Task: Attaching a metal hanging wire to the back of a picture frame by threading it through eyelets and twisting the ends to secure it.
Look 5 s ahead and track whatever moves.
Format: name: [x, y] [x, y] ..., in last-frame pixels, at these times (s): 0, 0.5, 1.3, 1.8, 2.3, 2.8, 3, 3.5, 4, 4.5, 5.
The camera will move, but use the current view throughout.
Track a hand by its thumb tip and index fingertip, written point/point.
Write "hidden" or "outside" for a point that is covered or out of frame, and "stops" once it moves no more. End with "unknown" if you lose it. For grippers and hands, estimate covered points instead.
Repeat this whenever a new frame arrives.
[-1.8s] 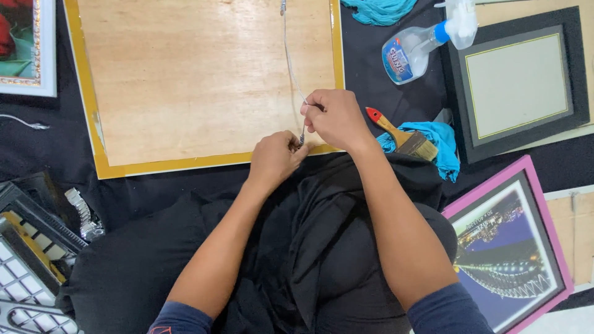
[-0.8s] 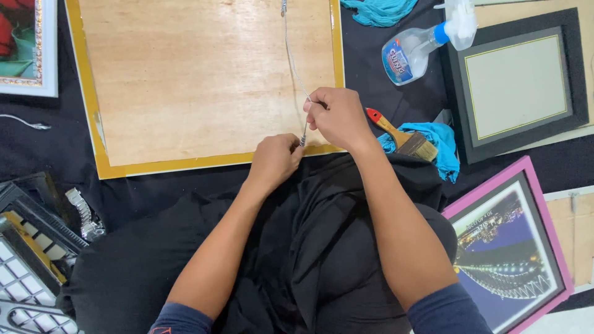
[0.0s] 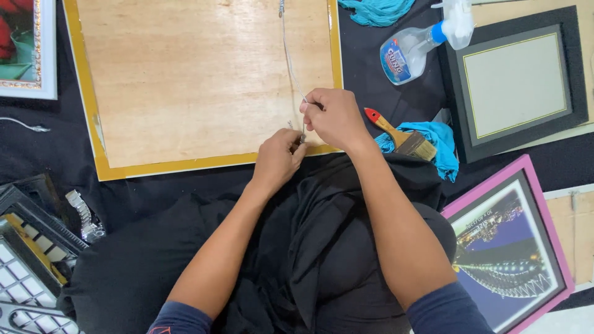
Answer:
silver hanging wire: [303, 100] [306, 98] [306, 98] [307, 98] [307, 96] [309, 94] [309, 93] [308, 95] [307, 94] [311, 89] [313, 88]
left hand: [306, 146]/[300, 137] [292, 142]/[296, 130] [295, 150]/[293, 149] [296, 151]/[295, 147] [298, 140]/[303, 119] [295, 152]/[290, 152] [295, 148]/[291, 147] [285, 139]/[285, 132] [295, 143]/[304, 128] [298, 144]/[299, 132] [286, 130]/[289, 115]
right hand: [308, 105]/[303, 117] [310, 104]/[305, 116] [312, 104]/[305, 116] [312, 103]/[306, 114] [313, 102]/[306, 114] [314, 101]/[307, 112] [313, 100]/[306, 110] [313, 100]/[307, 111] [312, 100]/[306, 111] [316, 94]/[308, 104] [317, 91]/[309, 99]

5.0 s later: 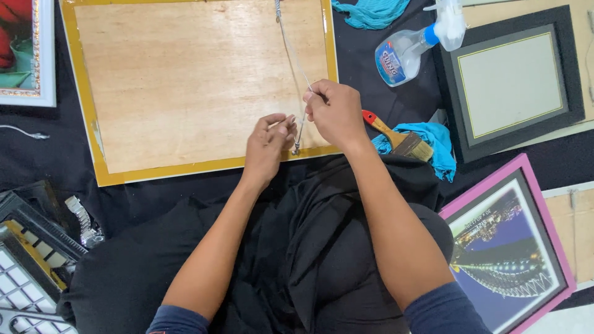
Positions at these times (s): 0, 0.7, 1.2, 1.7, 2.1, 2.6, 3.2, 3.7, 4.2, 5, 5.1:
silver hanging wire: [309, 91] [314, 88] [313, 86] [311, 88] [317, 84] [315, 82] [314, 84] [316, 82] [307, 90] [282, 96] [277, 91]
left hand: [283, 133]/[285, 118] [271, 133]/[274, 131] [309, 155]/[300, 124] [313, 152]/[303, 148] [269, 127]/[275, 125] [297, 153]/[289, 131] [309, 155]/[304, 139] [288, 157]/[280, 158] [299, 150]/[303, 136] [283, 105]/[296, 108] [278, 96]/[292, 100]
right hand: [312, 94]/[305, 103] [316, 88]/[308, 96] [313, 87]/[305, 96] [312, 87]/[305, 96] [317, 84]/[308, 92] [316, 83]/[307, 90] [314, 84]/[306, 93] [313, 82]/[310, 92] [305, 91]/[299, 97] [290, 112]/[286, 106] [289, 117]/[288, 119]

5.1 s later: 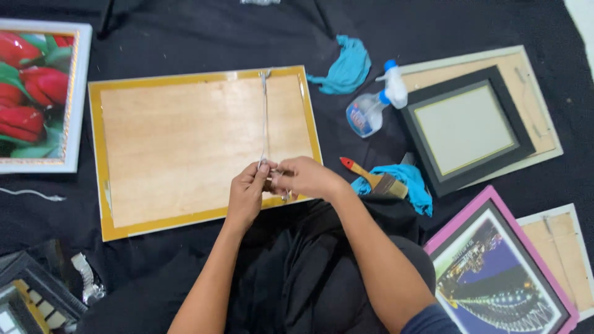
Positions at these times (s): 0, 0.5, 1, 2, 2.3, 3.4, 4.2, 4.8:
silver hanging wire: [264, 161] [281, 173] [285, 167] [287, 172] [271, 169] [277, 170] [267, 174] [234, 175]
left hand: [264, 164]/[277, 166] [288, 175]/[292, 187] [288, 183]/[294, 176] [284, 177]/[299, 189] [269, 169]/[279, 174] [278, 216]/[273, 206] [256, 193]/[252, 187] [223, 175]/[238, 167]
right hand: [275, 180]/[276, 181] [269, 186]/[270, 197] [289, 155]/[301, 146] [307, 149]/[296, 121] [293, 186]/[275, 175] [272, 193]/[277, 198] [264, 187]/[266, 192] [264, 207]/[256, 193]

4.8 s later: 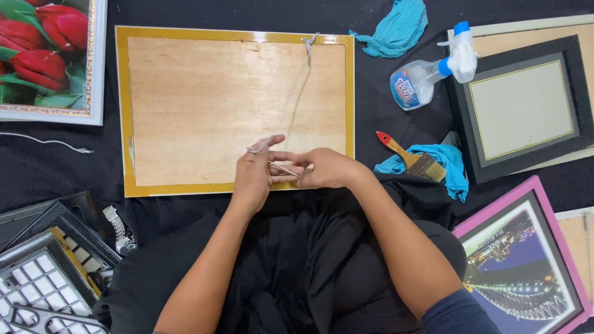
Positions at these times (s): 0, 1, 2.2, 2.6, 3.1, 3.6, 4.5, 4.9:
yellow-edged picture frame with plywood back: [239, 112] [248, 114] [248, 154] stops
silver hanging wire: [270, 144] [191, 101] [199, 143] [198, 150] [192, 147] [220, 130] [218, 120] [222, 117]
left hand: [260, 144]/[276, 136] [162, 134]/[123, 138] [319, 76]/[312, 73] [314, 70]/[304, 88] [303, 69]/[299, 93] [329, 100]/[323, 101] [308, 75]/[304, 75] [292, 67]/[297, 65]
right hand: [300, 183]/[291, 166] [350, 130]/[369, 125] [337, 137]/[344, 126] [333, 101]/[328, 80] [318, 71]/[317, 77] [317, 76]/[324, 82] [322, 78]/[319, 75] [315, 77]/[310, 75]

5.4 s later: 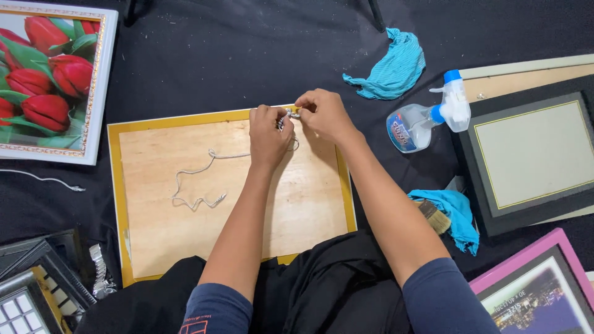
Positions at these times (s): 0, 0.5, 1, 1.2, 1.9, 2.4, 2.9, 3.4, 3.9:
silver hanging wire: [213, 156] [212, 156] [213, 157] [213, 156] [212, 157] [214, 157] [213, 157] [216, 159] [335, 173]
left hand: [288, 118]/[285, 116] [288, 116]/[287, 112] [287, 120]/[283, 120] [290, 119]/[285, 111] [287, 117]/[285, 117] [283, 114]/[284, 116] [282, 126]/[279, 94] [276, 112]/[277, 111] [343, 173]/[344, 168]
right hand: [303, 113]/[297, 106] [299, 113]/[294, 109] [297, 115]/[292, 110] [297, 117]/[293, 111] [298, 116]/[294, 112] [299, 116]/[294, 112] [299, 115]/[294, 112] [303, 114]/[297, 112] [335, 133]/[334, 138]

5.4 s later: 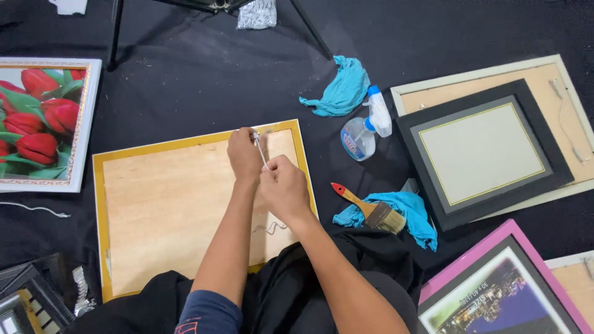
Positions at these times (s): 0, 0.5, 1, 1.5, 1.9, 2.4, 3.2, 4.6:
silver hanging wire: [268, 171] [256, 195] [262, 172] [265, 177] [247, 201] [253, 176] [245, 188] [252, 191]
left hand: [264, 137]/[254, 134] [263, 138]/[267, 137] [264, 137]/[247, 135] [247, 137]/[245, 141] [257, 138]/[262, 144] [250, 141]/[249, 142] [243, 142]/[237, 136] [239, 142]/[242, 146]
right hand: [269, 172]/[266, 174] [263, 207]/[263, 211] [263, 176]/[260, 181] [269, 176]/[271, 184] [251, 214]/[255, 217] [257, 176]/[255, 188] [246, 196]/[257, 205] [254, 203]/[263, 212]

